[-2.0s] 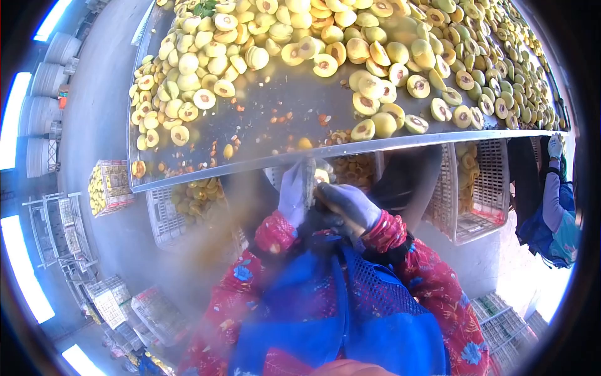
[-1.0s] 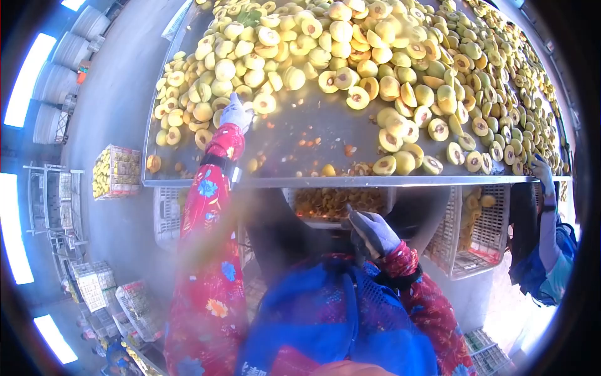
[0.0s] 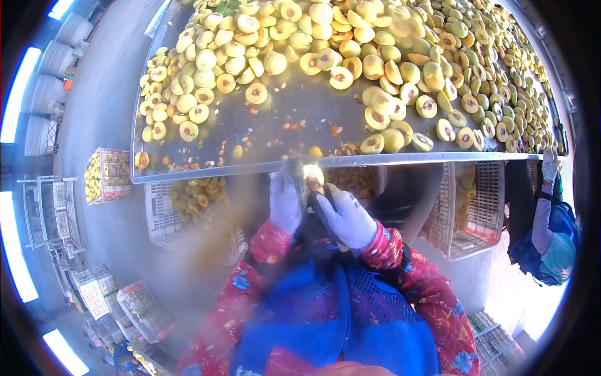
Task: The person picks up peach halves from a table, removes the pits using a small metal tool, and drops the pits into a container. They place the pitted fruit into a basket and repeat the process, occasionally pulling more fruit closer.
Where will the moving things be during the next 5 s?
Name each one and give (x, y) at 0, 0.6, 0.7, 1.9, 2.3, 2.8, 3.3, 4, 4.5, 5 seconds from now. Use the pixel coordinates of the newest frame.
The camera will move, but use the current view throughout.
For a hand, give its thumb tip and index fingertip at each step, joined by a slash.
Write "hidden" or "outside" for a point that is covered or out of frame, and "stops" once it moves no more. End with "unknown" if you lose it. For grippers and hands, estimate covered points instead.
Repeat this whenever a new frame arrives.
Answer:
small metal pitting tool: (318, 190) (329, 199) (328, 200) (326, 177) (325, 188) (331, 186) (329, 194) (339, 202) (383, 166) (414, 67)
yellow peach half: (313, 175) (326, 185) (326, 186) hidden hidden hidden hidden hidden hidden hidden
yellow peach half: (256, 93) (256, 93) (256, 93) (307, 159) (325, 179) (329, 170) (336, 181) (328, 180) hidden hidden
left hand: (295, 165)/(306, 165) (319, 176)/(326, 172) (323, 181)/(327, 176) (281, 147)/(293, 143) (306, 166)/(308, 157) (304, 167)/(313, 151) (322, 183)/(310, 164) (308, 161)/(322, 161) (186, 147)/(167, 140) (207, 69)/(195, 70)
right hand: (316, 200)/(322, 200) (322, 210)/(328, 208) (323, 211)/(332, 207) (326, 191)/(334, 177) (322, 199)/(327, 190) (332, 207)/(331, 194) (325, 208)/(328, 203) (347, 186)/(339, 206) (376, 177)/(385, 163) (408, 72)/(414, 61)

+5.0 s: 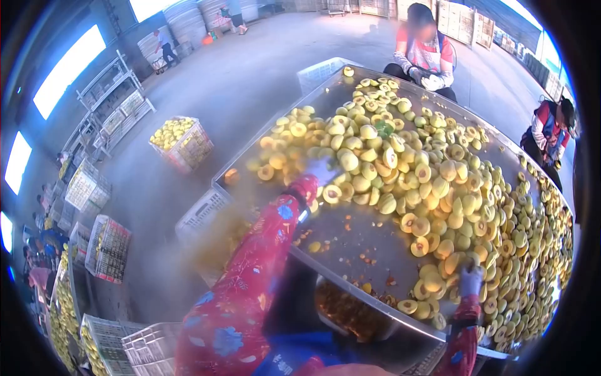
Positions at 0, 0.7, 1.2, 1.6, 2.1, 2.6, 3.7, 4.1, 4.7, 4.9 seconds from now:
small metal pitting tool: (470, 262) (420, 278) (381, 321) (367, 323) (365, 325) (371, 326) (353, 328) (359, 333) (364, 332) (366, 329)
yellow-green peach half: hidden (357, 234) (357, 292) (364, 311) (365, 311) (357, 309) (354, 314) (356, 313) hidden hidden
left hand: (346, 172)/(334, 161) (364, 249)/(365, 223) (356, 292)/(363, 280) (358, 297)/(369, 297) (363, 311)/(366, 298) (359, 312)/(365, 298) (351, 298)/(358, 306) (353, 309)/(356, 301) (313, 252)/(307, 235) (341, 264)/(340, 246)
right hand: (464, 264)/(473, 257) (412, 287)/(423, 266) (373, 332)/(382, 318) (361, 336)/(372, 330) (361, 329)/(361, 323) (364, 334)/(371, 331) (341, 335)/(353, 327) (366, 326)/(359, 332) (372, 328)/(356, 329) (370, 330)/(359, 327)

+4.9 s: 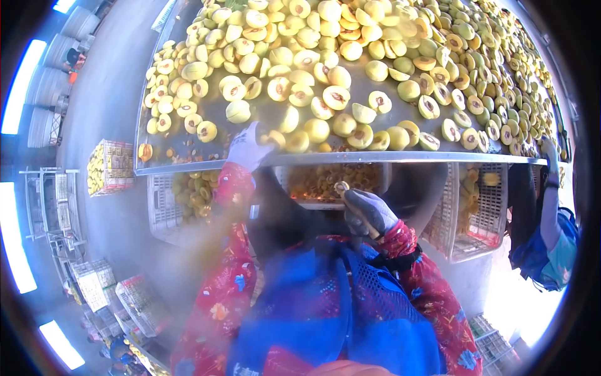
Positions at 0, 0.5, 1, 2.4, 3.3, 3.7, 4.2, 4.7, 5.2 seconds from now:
small metal pitting tool: (346, 193) (348, 179) (334, 192) (344, 207) (352, 194) (350, 184) (331, 184) stops
yellow peach half: (273, 140) (302, 158) (321, 182) (335, 187) hidden hidden hidden hidden hidden
yellow peach half: (288, 118) (288, 118) (288, 118) (288, 118) (288, 118) (289, 123) (313, 172) (319, 177) (323, 175)
left hand: (274, 144)/(261, 128) (300, 155)/(299, 144) (316, 179)/(315, 166) (323, 175)/(336, 174) (257, 129)/(249, 108) (291, 128)/(286, 111) (316, 189)/(308, 157) (312, 179)/(304, 161) (313, 176)/(306, 162)
right hand: (350, 192)/(338, 194) (358, 171)/(344, 186) (332, 205)/(342, 198) (346, 195)/(341, 204) (358, 183)/(334, 186) (355, 191)/(342, 200) (326, 195)/(341, 190) (327, 202)/(336, 197) (332, 196)/(339, 195)

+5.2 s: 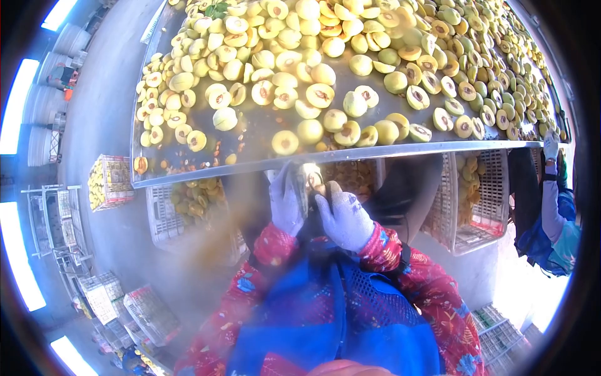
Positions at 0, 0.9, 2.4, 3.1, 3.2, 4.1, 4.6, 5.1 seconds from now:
small metal pitting tool: (319, 188) (326, 195) (323, 187) (336, 197) (347, 189) (325, 156) (371, 117) (317, 182)
yellow peach half: (311, 176) (323, 185) hidden hidden hidden hidden hidden hidden
yellow peach half: (285, 142) (285, 142) (313, 178) (312, 182) (265, 186) hidden hidden hidden
pale green peach half: (224, 118) (224, 118) (224, 118) (224, 118) (224, 118) (301, 157) (292, 157) (304, 174)
left hand: (299, 178)/(292, 164) (318, 174)/(328, 177) (299, 176)/(298, 159) (296, 180)/(293, 165) (255, 182)/(241, 169) (280, 152)/(289, 141) (263, 153)/(288, 147) (279, 163)/(297, 157)
right hand: (317, 197)/(325, 196) (323, 200)/(326, 212) (321, 201)/(332, 188) (345, 183)/(333, 199) (357, 178)/(344, 202) (303, 177)/(318, 142) (369, 117)/(365, 125) (315, 195)/(329, 189)

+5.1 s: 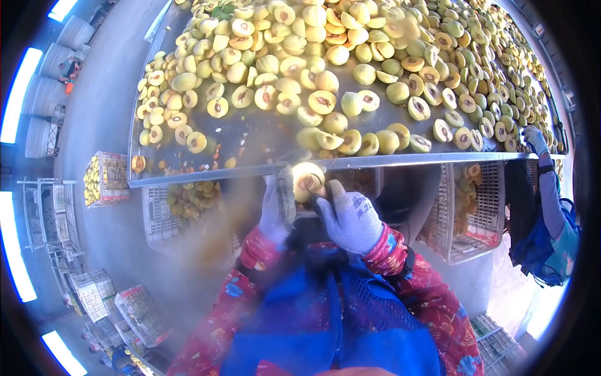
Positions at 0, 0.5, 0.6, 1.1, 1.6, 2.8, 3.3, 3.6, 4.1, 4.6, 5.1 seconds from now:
small metal pitting tool: (319, 189) (320, 201) (321, 201) (322, 198) (322, 197) (330, 203) (329, 210) (328, 211) (341, 197) (331, 187) (331, 201)
pale green peach half: (306, 180) (314, 185) (315, 186) (311, 185) (320, 181) (322, 187) (320, 192) (272, 198) hidden hidden hidden
yellow peach half: (309, 138) (309, 138) (309, 138) (309, 138) (309, 138) (309, 138) (309, 138) (309, 138) (312, 137) (310, 174) (325, 184)
left hand: (282, 169)/(299, 164) (303, 181)/(298, 167) (303, 178)/(302, 166) (316, 190)/(308, 165) (309, 178)/(316, 164) (313, 183)/(314, 174) (310, 181)/(321, 178) (267, 193)/(262, 179) (316, 147)/(314, 123) (310, 173)/(310, 159) (307, 175)/(310, 168)
right hand: (317, 202)/(330, 196) (318, 206)/(320, 210) (317, 209)/(324, 207) (321, 207)/(328, 205) (324, 197)/(313, 215) (336, 199)/(326, 212) (332, 199)/(321, 220) (336, 198)/(322, 218) (348, 198)/(337, 211) (330, 200)/(340, 194) (324, 212)/(324, 218)

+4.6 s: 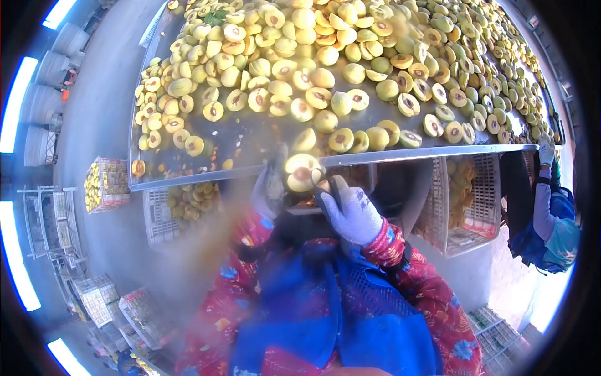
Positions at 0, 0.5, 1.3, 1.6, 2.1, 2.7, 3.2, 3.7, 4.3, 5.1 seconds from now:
small metal pitting tool: (321, 183) (322, 197) hidden hidden (332, 182) (325, 188) (330, 193) (324, 201) (329, 202) (332, 191)
yellow peach half: (302, 172) (317, 181) hidden hidden hidden hidden hidden hidden hidden hidden
yellow peach half: (303, 141) (303, 141) (303, 141) (304, 150) (306, 162) (314, 175) (318, 182) (320, 184) (326, 187) hidden
left hand: (301, 171)/(301, 158) (299, 173)/(302, 167) (242, 150)/(229, 137) (317, 136)/(311, 112) (300, 156)/(300, 147) (313, 177)/(308, 164) (321, 186)/(313, 166) (313, 180)/(312, 168) (319, 173)/(328, 176) (284, 107)/(264, 100)
right hand: (320, 196)/(330, 190) (315, 207)/(316, 214) (327, 192)/(315, 201) (338, 193)/(323, 190) (331, 192)/(336, 190) (323, 198)/(331, 193) (328, 205)/(335, 201) (318, 216)/(321, 212) (324, 206)/(323, 210) (334, 193)/(329, 205)

